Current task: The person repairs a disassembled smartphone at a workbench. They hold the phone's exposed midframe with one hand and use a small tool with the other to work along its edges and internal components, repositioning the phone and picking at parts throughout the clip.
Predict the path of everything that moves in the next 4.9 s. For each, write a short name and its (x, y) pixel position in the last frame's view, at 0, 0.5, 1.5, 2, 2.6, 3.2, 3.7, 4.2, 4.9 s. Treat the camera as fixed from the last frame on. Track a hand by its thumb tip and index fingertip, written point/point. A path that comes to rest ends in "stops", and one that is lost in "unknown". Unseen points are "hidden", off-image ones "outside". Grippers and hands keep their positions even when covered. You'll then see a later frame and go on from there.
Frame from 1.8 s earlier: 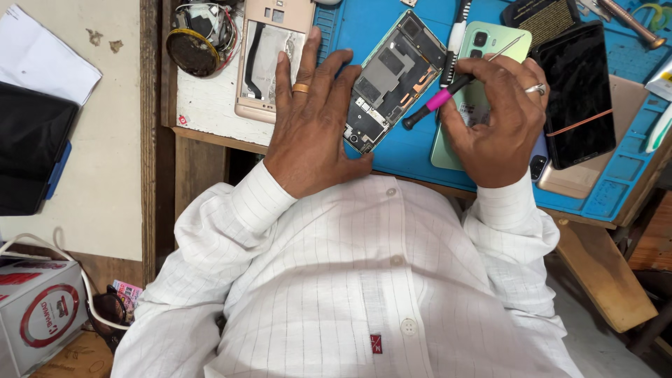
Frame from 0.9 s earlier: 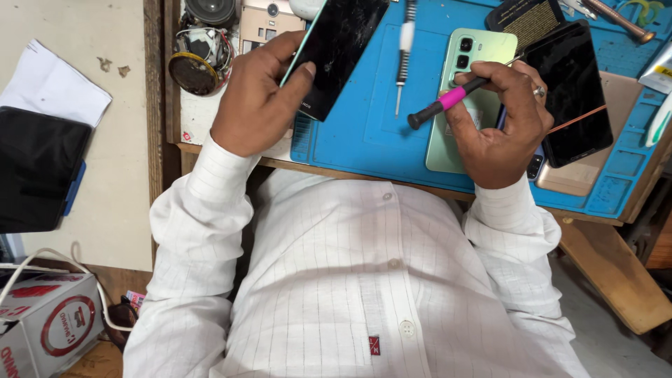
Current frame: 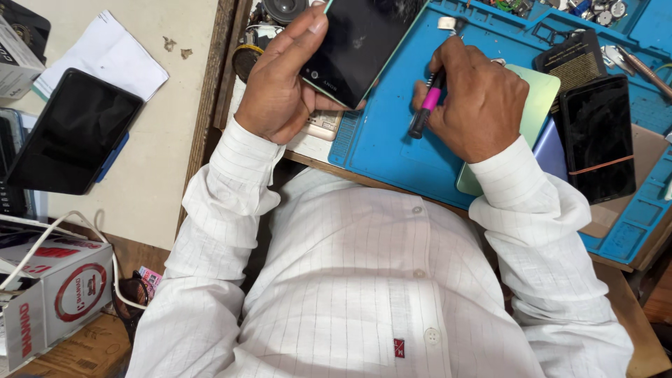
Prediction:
opened smartphone with exposed midframe: (362, 42) (436, 62) (414, 131) (423, 126) (421, 118) (431, 109) (431, 109) (424, 116) (430, 110)
pink and black screwdriver: (433, 94) (604, 132) (578, 163) (537, 169) (510, 168) stops
black and white screwdriver: (454, 34) (546, 86) (528, 79) stops
copper precision screwdriver: (645, 71) (645, 71) (645, 71) (645, 71) (653, 85) (484, 154) (481, 162) (531, 142) (539, 129)
left hand: (316, 29)/outside (388, 99)/(410, 66) (375, 163)/(404, 85) (390, 170)/(399, 96) (402, 157)/(411, 97) (433, 162)/(443, 129) (449, 169)/(450, 144) (419, 157)/(422, 104) (419, 150)/(417, 91)
right hand: (418, 83)/(444, 73) (541, 114)/(565, 104) (539, 141)/(536, 115) (524, 163)/(509, 141) outside (495, 163)/(487, 139) (476, 172)/(470, 144) (519, 138)/(518, 130) (517, 122)/(576, 93)

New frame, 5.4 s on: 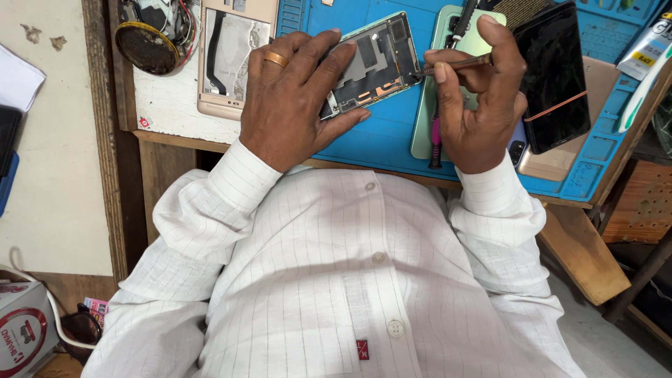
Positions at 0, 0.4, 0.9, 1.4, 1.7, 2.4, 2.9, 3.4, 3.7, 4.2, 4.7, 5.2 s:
opened smartphone with exposed midframe: (359, 68) (360, 69) (361, 68) (362, 67) (361, 67) (371, 72) (371, 74) (360, 72) (365, 79) (369, 71) (366, 74) (344, 79)
copper precision screwdriver: (462, 63) (461, 62) (444, 51) (441, 53) (434, 55) hidden hidden hidden (477, 59) (522, 74) (562, 87) (599, 99)
left hand: (364, 117)/(346, 48) (365, 118)/(346, 52) (364, 117)/(347, 52) (362, 117)/(344, 51) (363, 119)/(345, 49) (363, 123)/(346, 55) (365, 125)/(345, 59) (365, 122)/(352, 51) (362, 124)/(354, 52) (363, 118)/(346, 51) (359, 119)/(347, 55) (401, 167)/(411, 105)
right hand: (443, 62)/(486, 26) (439, 61)/(478, 25) (421, 60)/(457, 16) (417, 61)/(446, 18) (416, 65)/(430, 28) unknown

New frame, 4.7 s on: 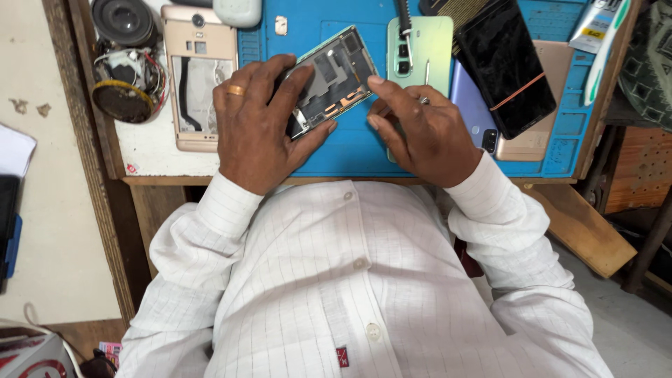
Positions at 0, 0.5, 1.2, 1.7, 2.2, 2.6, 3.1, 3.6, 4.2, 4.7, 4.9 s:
opened smartphone with exposed midframe: (323, 84) (302, 91) (306, 95) (320, 91) (317, 106) stops
copper precision screwdriver: (515, 63) (554, 69) (505, 111) (452, 150) (457, 101) (402, 86) (402, 87) (398, 88) (394, 83) (396, 83) (394, 95)
left hand: (332, 127)/(306, 69) (382, 166)/(380, 104) (399, 152)/(387, 97) (354, 141)/(349, 91) (320, 150)/(318, 83) (325, 149)/(296, 79) (322, 150)/(293, 81) (326, 149)/(295, 77) stops
right hand: (372, 119)/(376, 79) (520, 72)/(604, 35) (483, 109)/(548, 79) (449, 141)/(468, 123) (435, 106)/(497, 72) (386, 87)/(406, 50) (384, 87)/(405, 51) (373, 92)/(396, 56) (379, 90)/(391, 55) (375, 88)/(395, 49) (379, 98)/(390, 58)

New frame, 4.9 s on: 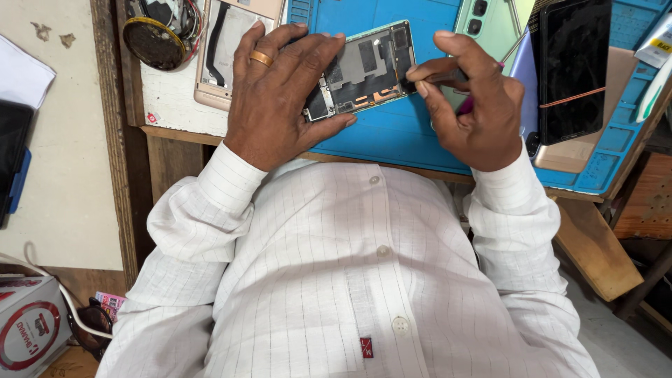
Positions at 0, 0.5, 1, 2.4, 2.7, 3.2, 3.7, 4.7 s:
copper precision screwdriver: (443, 76) (451, 59) (454, 56) (451, 55) (440, 60) (445, 56) (430, 64) (445, 50)
right hand: (423, 77)/(451, 33) (424, 66)/(473, 33) (422, 68)/(475, 32) (419, 68)/(467, 33) (417, 73)/(463, 37) (420, 68)/(468, 30) (416, 75)/(454, 39) (420, 65)/(471, 27)

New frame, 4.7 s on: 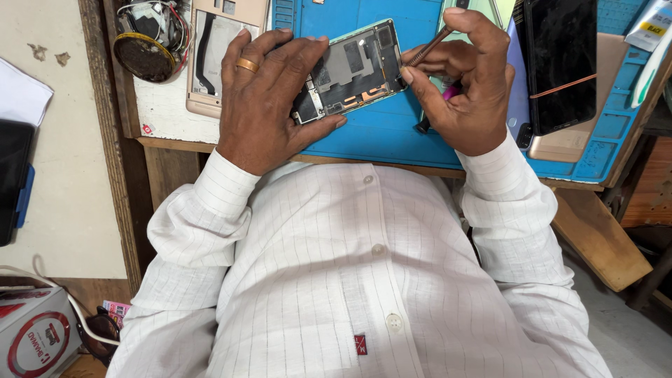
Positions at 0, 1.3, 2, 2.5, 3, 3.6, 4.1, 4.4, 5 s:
copper precision screwdriver: (428, 47) (422, 55) (427, 48) (435, 50) (433, 47) (432, 47) (426, 52) (436, 47) (456, 41)
left hand: (346, 125)/(323, 43) (345, 124)/(321, 44) (346, 120)/(316, 39) (347, 120)/(320, 43) (374, 107)/(369, 71) (373, 108)/(366, 69) (374, 107)/(366, 69) (374, 108)/(367, 69) (390, 83)/(381, 75)
right hand: (406, 63)/(450, 23) (404, 68)/(442, 33) (402, 64)/(449, 13) (409, 65)/(457, 19) (409, 64)/(455, 21) (408, 65)/(452, 26) (402, 66)/(445, 22) (411, 64)/(463, 24) (425, 64)/(495, 22)

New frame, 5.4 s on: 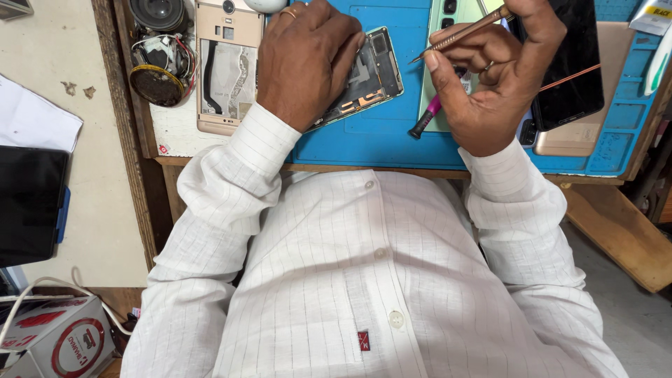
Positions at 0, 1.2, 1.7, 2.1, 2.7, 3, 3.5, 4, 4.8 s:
opened smartphone with exposed midframe: (346, 80) (348, 99) stops
copper precision screwdriver: (467, 30) (453, 26) (440, 27) (433, 34) (424, 38) (419, 40) (415, 40) (421, 34) (424, 32)
left hand: (360, 37)/(354, 32) (361, 146)/(344, 67) stops
right hand: (436, 51)/(508, 4) (420, 49)/(470, 12) (416, 40)/(463, 8) (414, 46)/(454, 13) (406, 48)/(437, 13) (408, 48)/(431, 18) (406, 49)/(429, 15) (404, 46)/(434, 6) (407, 45)/(438, 6)

